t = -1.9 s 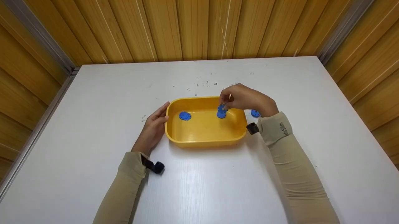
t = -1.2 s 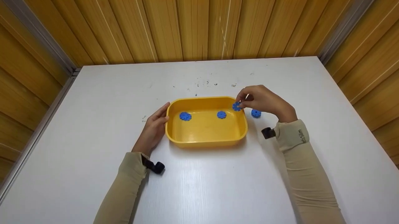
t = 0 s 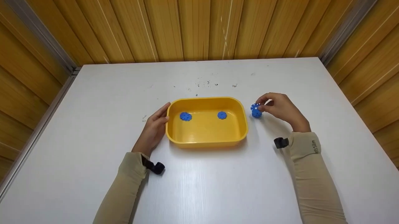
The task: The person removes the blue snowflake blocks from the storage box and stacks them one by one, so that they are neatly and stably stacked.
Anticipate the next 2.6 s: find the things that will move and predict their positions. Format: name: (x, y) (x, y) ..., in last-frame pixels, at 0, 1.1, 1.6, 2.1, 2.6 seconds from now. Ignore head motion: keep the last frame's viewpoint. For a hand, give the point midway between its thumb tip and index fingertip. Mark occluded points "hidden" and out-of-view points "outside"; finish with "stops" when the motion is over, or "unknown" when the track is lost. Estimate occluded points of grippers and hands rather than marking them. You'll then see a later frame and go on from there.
right hand: (261, 108) (264, 111) (263, 112) (264, 108) (258, 99)

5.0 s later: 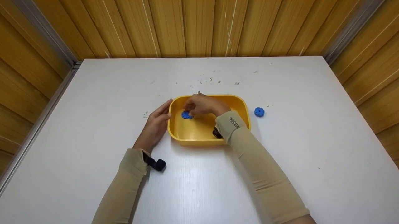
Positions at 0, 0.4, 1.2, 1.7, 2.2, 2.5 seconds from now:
blue snowflake block: (186, 114) (188, 117) (191, 117) (194, 117) (200, 114) (206, 111)
right hand: (190, 115) (190, 119) (194, 119) (197, 118) (202, 115) (209, 112)

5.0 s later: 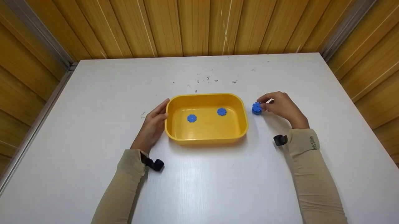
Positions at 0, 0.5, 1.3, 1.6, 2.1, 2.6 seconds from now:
right hand: (263, 106) (264, 107) (263, 107) (260, 104) (253, 99) (241, 95)

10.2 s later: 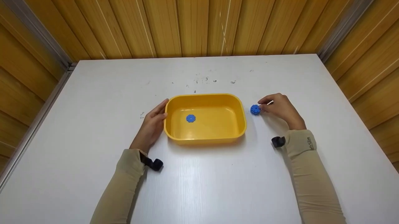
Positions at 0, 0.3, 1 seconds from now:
right hand: (263, 107) (263, 107) (256, 98)

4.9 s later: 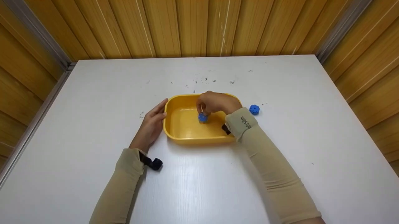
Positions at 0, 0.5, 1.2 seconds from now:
blue snowflake block: (203, 118) (208, 112) (221, 104)
right hand: (206, 117) (211, 112) (224, 104)

